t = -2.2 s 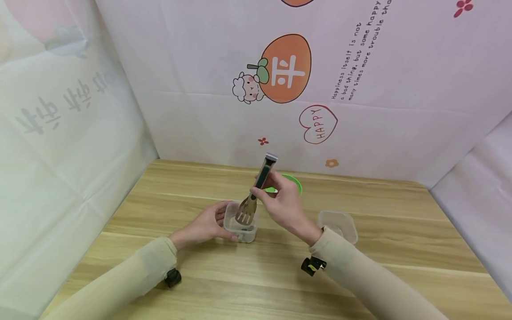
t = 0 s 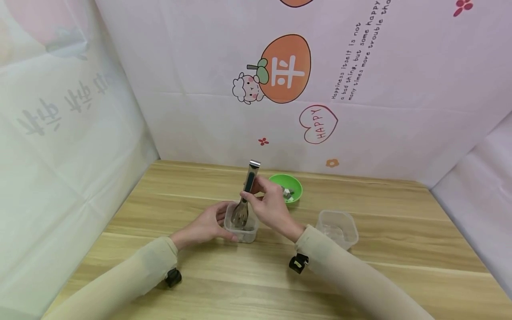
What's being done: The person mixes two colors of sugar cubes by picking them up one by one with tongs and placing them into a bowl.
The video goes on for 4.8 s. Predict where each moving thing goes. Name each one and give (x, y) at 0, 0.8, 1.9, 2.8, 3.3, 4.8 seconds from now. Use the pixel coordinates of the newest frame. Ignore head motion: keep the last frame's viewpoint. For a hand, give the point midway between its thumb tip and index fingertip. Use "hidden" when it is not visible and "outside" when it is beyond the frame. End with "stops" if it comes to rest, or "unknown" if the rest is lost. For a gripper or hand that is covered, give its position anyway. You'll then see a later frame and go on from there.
metal tongs with dark grips: (246, 195) (264, 180) (300, 160) (262, 183) (248, 196) (250, 194)
right hand: (247, 191) (265, 176) (303, 155) (262, 180) (249, 193) (250, 190)

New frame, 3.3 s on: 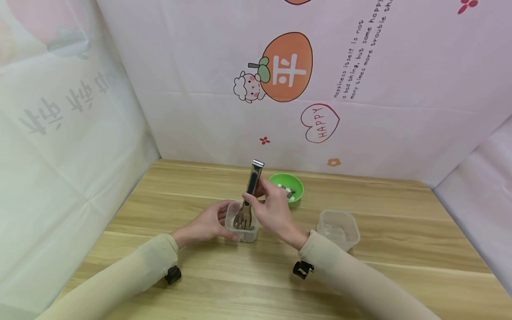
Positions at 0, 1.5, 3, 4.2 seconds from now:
metal tongs with dark grips: (250, 196) (251, 193) (278, 171) (303, 159)
right hand: (250, 193) (251, 190) (280, 167) (306, 151)

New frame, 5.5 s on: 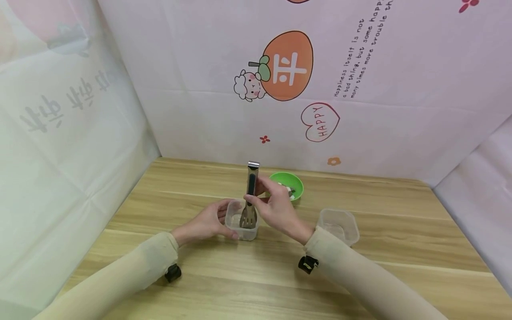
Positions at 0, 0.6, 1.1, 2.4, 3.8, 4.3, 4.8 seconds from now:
metal tongs with dark grips: (250, 196) (250, 195) (258, 186) (305, 156) (284, 172) (261, 185) (248, 192)
right hand: (250, 192) (250, 191) (259, 179) (310, 148) (287, 165) (262, 178) (249, 188)

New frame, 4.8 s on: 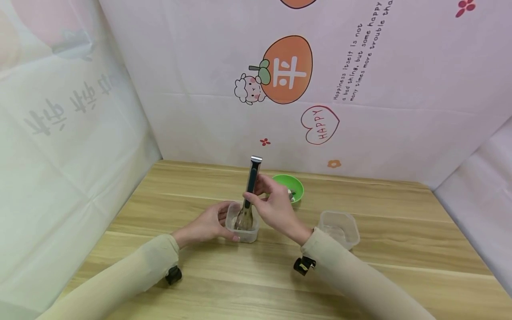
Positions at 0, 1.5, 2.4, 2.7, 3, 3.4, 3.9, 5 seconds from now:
metal tongs with dark grips: (249, 194) (253, 193) (281, 164) (298, 156) (301, 158) (301, 160) (278, 169) (250, 197)
right hand: (249, 189) (252, 185) (285, 156) (303, 148) (305, 150) (304, 151) (279, 163) (251, 194)

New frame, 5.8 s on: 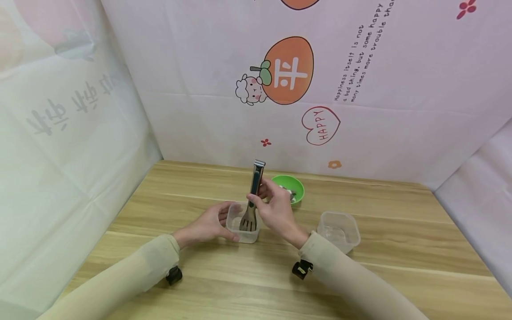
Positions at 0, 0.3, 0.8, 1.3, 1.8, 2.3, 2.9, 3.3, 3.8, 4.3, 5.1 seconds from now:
metal tongs with dark grips: (254, 196) (259, 188) (283, 164) (298, 158) (301, 161) (286, 162) (252, 194) (244, 196) (251, 192) (255, 193) (265, 184)
right hand: (254, 191) (261, 181) (286, 157) (301, 149) (305, 152) (289, 156) (253, 189) (245, 192) (252, 187) (256, 187) (266, 178)

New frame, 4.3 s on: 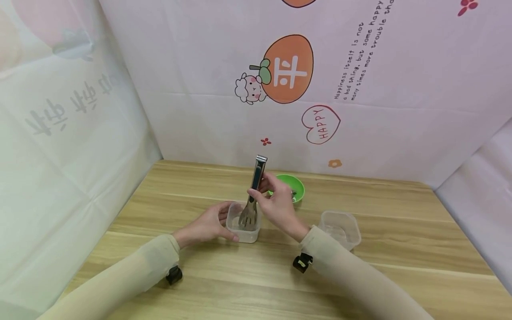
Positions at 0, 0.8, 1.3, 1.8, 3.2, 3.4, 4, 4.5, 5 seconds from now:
metal tongs with dark grips: (254, 193) (265, 183) (286, 166) (303, 162) (316, 188) (316, 193) (326, 201) (325, 210) (329, 206)
left hand: (245, 219) (243, 220) (244, 221) (245, 221) (244, 221) (244, 221) (233, 193) (226, 183) (224, 181)
right hand: (255, 186) (266, 177) (291, 158) (308, 153) (319, 180) (319, 186) (330, 192) (329, 208) (332, 200)

